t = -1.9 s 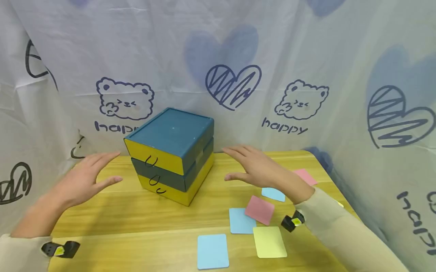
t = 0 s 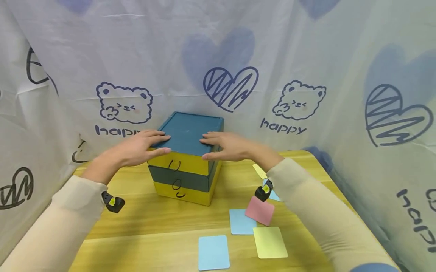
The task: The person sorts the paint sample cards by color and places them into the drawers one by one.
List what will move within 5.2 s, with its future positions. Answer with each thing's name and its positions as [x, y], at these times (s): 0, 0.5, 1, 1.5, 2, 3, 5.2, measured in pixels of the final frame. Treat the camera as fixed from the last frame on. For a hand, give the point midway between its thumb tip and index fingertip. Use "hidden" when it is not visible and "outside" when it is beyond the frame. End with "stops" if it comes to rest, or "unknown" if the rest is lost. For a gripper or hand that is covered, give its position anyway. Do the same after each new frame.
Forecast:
teal and yellow drawer cabinet: [188, 154] [202, 152] [216, 150] [223, 148] stops
yellow drawer with loop handle: [176, 162] [198, 159] [217, 157] [226, 156] [226, 155] [226, 155] [229, 173]
right hand: [201, 149] [219, 145] [238, 141] [246, 139] [247, 141] [231, 163] [223, 191]

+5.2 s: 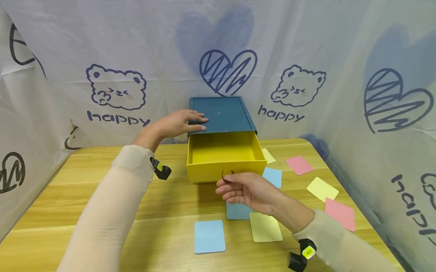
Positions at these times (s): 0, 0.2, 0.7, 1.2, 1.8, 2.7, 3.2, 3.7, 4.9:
right hand: [220, 179] [221, 182] [243, 193] [263, 214] [265, 224] [264, 223] [265, 222] [263, 221] [263, 217]

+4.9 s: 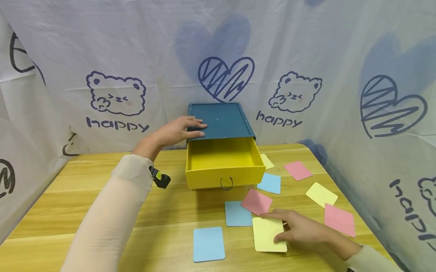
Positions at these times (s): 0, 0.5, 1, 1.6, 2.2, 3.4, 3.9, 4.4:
yellow paint sample card: [270, 235] [272, 211] [266, 167] [246, 145] [234, 162] stops
right hand: [262, 222] [268, 200] [264, 160] [242, 138] [246, 139] [264, 154] [262, 157] [259, 160]

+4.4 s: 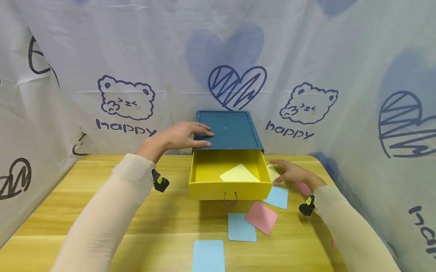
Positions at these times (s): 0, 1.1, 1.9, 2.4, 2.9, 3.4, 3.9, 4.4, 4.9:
yellow paint sample card: [273, 174] [273, 175] [273, 174] [273, 166] [283, 154] [280, 145] [248, 155] [221, 163] [213, 170]
right hand: [267, 170] [265, 173] [266, 174] [268, 166] [278, 154] [275, 147] [245, 156] [219, 165] [212, 165]

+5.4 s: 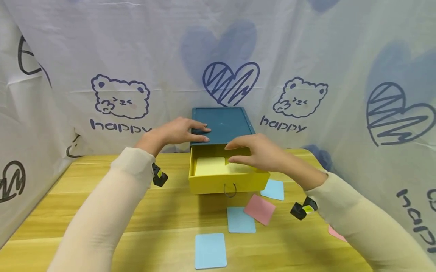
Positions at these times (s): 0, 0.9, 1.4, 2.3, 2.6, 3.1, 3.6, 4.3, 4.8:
yellow paint sample card: [326, 203] [326, 203] [326, 203] [326, 203] [325, 202] [325, 203] [322, 205] [321, 205] [317, 206]
right hand: [225, 155] [280, 156] [302, 167] [319, 195] [317, 196] [316, 197] [315, 200] [314, 201] [311, 202]

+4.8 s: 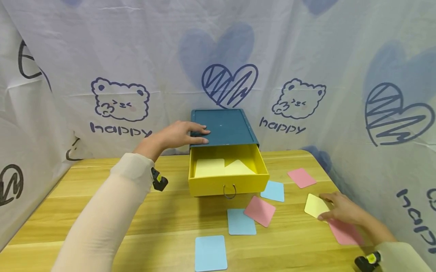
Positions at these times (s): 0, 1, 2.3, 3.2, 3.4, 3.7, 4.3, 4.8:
yellow paint sample card: [317, 206] [312, 205] [286, 162] [246, 157] [245, 158] [236, 160] stops
right hand: [311, 203] [305, 202] [280, 163] [243, 160] [242, 161] [245, 161] [248, 161] [249, 176]

